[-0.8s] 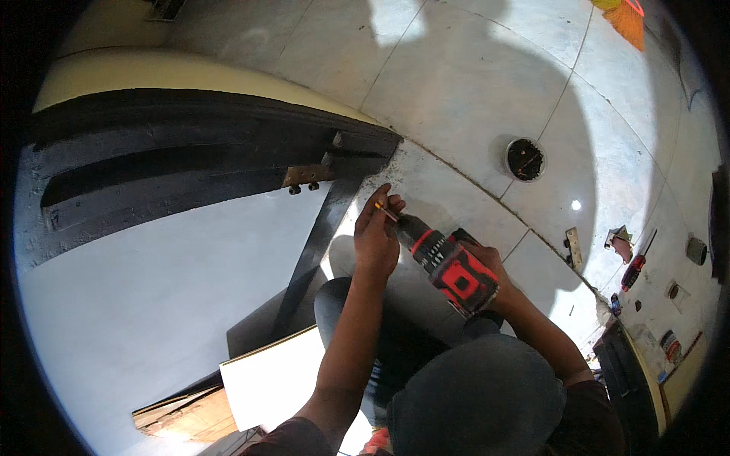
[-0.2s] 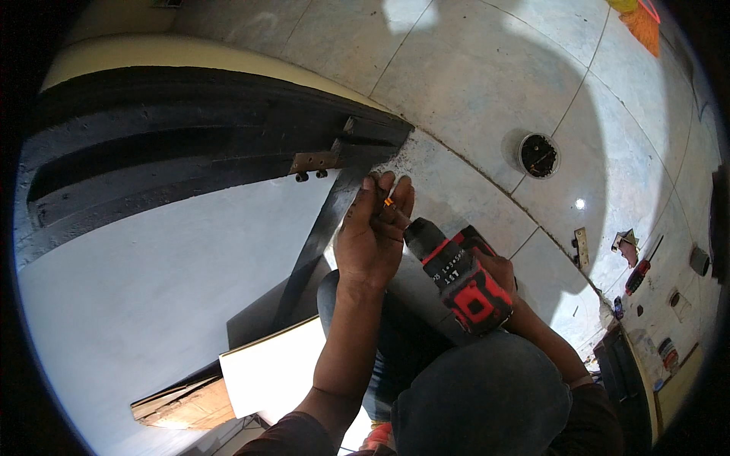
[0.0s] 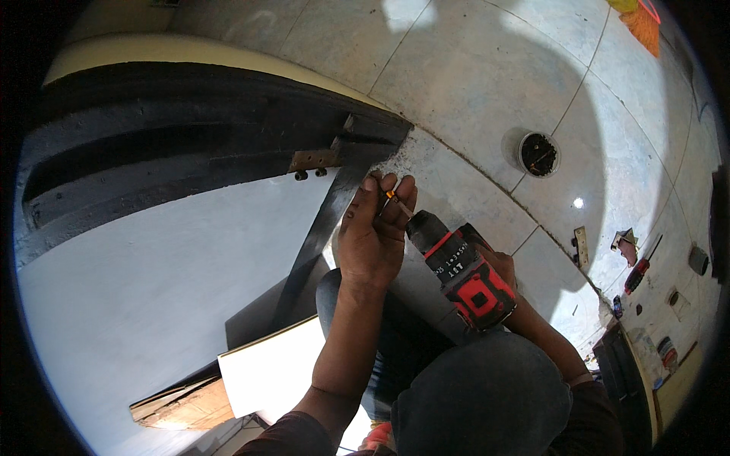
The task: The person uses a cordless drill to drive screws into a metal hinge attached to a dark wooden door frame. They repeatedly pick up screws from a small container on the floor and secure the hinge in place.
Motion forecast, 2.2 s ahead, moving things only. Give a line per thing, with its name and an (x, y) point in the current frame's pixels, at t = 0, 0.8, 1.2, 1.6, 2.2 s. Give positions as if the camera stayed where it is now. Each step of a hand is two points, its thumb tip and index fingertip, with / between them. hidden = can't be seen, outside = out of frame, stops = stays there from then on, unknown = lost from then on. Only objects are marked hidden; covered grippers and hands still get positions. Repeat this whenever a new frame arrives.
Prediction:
red and black cordless drill: (464, 272) (461, 277) (462, 276) (465, 266) (425, 239)
small black screw: (382, 188) (376, 195) (373, 193) (368, 182) (324, 163)
left hand: (364, 185)/(380, 180) (361, 188)/(379, 185) (362, 191)/(374, 183) (367, 192)/(384, 185) (325, 173)/(341, 163)
right hand: (453, 281)/(458, 253) (453, 281)/(457, 257) (453, 281)/(458, 259) (448, 284)/(450, 257) (415, 271)/(418, 232)

